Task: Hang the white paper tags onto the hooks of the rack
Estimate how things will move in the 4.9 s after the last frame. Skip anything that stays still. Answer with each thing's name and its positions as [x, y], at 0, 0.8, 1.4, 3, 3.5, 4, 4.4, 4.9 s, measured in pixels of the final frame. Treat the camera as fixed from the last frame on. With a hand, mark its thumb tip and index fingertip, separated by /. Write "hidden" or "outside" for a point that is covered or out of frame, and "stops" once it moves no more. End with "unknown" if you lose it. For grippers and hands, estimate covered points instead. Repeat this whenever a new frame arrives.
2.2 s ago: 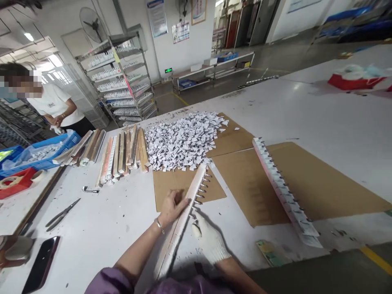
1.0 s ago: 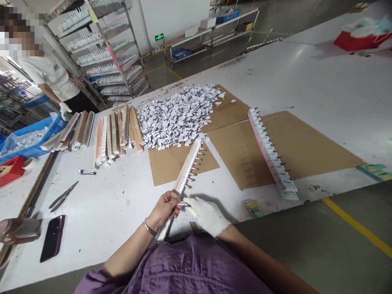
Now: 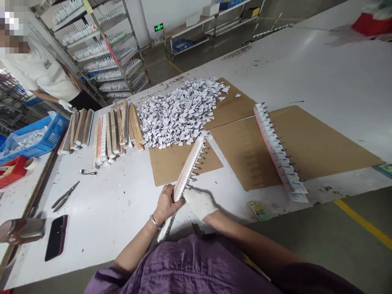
small white paper tag: hidden hidden hidden hidden [171, 196] [182, 213] [183, 214] [188, 222]
left hand: [180, 200]/[179, 189] [151, 146]/[153, 147] [179, 197]/[177, 198] [147, 149]/[150, 146] [171, 198]/[167, 191] [180, 214]/[180, 216] [184, 216]/[181, 218] [187, 220]/[183, 226]
right hand: [183, 202]/[186, 196] [187, 196]/[181, 192] [184, 202]/[179, 197] [187, 204]/[179, 199] [184, 204]/[175, 192] [185, 215]/[184, 216] [188, 218]/[186, 218] [194, 224]/[197, 228]

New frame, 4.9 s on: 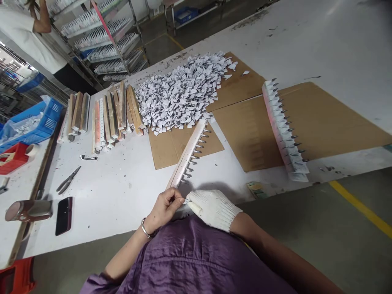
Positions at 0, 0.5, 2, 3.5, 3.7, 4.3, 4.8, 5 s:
long wooden rack with metal hooks: [184, 163] [184, 163] [184, 162] [186, 152] [185, 156] stops
small white paper tag: [186, 200] [186, 203] [181, 186] hidden hidden hidden hidden hidden
left hand: [185, 198]/[181, 204] [184, 201]/[181, 204] [177, 194]/[174, 188] unknown
right hand: [192, 202]/[194, 206] [188, 203]/[193, 209] [181, 191]/[183, 191] [184, 187]/[184, 192] [178, 192]/[178, 190] [185, 190]/[185, 191] [182, 189]/[181, 191] [181, 191]/[180, 190]

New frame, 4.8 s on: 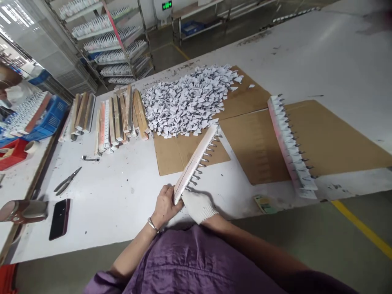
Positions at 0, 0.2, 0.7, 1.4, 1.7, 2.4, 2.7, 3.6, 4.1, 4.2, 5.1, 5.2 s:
long wooden rack with metal hooks: [194, 164] [194, 163] [186, 173] [194, 167] [194, 167] [193, 167] [193, 164] [197, 165] [199, 164] [199, 166] [207, 157] [207, 157]
small white paper tag: hidden hidden hidden [183, 203] [185, 215] [182, 201] [182, 200] hidden hidden hidden hidden hidden
left hand: [180, 201]/[178, 188] [180, 199]/[177, 184] [165, 136]/[167, 136] [180, 199]/[176, 201] [181, 212]/[183, 216] [172, 191]/[173, 196] [172, 191]/[174, 196] [184, 206]/[185, 191] [167, 144]/[169, 143] [166, 138]/[168, 138] [189, 203]/[187, 199] [192, 205]/[190, 204]
right hand: [187, 196]/[186, 199] [186, 198]/[185, 198] [188, 198]/[184, 197] [185, 203]/[184, 207] [188, 214]/[190, 220] [189, 207]/[189, 208] [185, 206]/[187, 205] [192, 201]/[190, 201] [201, 195]/[195, 187] [200, 196]/[195, 188] [193, 202]/[189, 201] [195, 204]/[191, 202]

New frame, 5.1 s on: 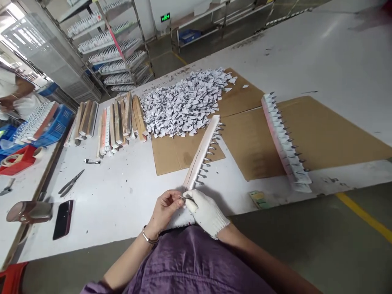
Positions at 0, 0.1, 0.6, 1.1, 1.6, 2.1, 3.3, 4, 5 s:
small white paper tag: [184, 198] [186, 201] [194, 213] [194, 211] [196, 203] [193, 198] hidden hidden hidden
small white paper tag: hidden hidden hidden hidden hidden hidden [145, 136] [192, 213] [190, 201]
left hand: [182, 199]/[181, 196] [185, 202]/[184, 201] [194, 211]/[188, 215] [193, 209]/[191, 213] [192, 201]/[184, 188] [190, 202]/[183, 188] [149, 139]/[152, 142] [189, 212]/[190, 215] [186, 208]/[182, 195]
right hand: [187, 200]/[184, 199] [189, 201]/[186, 200] [198, 214]/[201, 220] [198, 212]/[203, 221] [198, 204]/[202, 207] [198, 201]/[198, 202] [199, 203]/[191, 195] [196, 215]/[194, 218] [192, 207]/[193, 207]

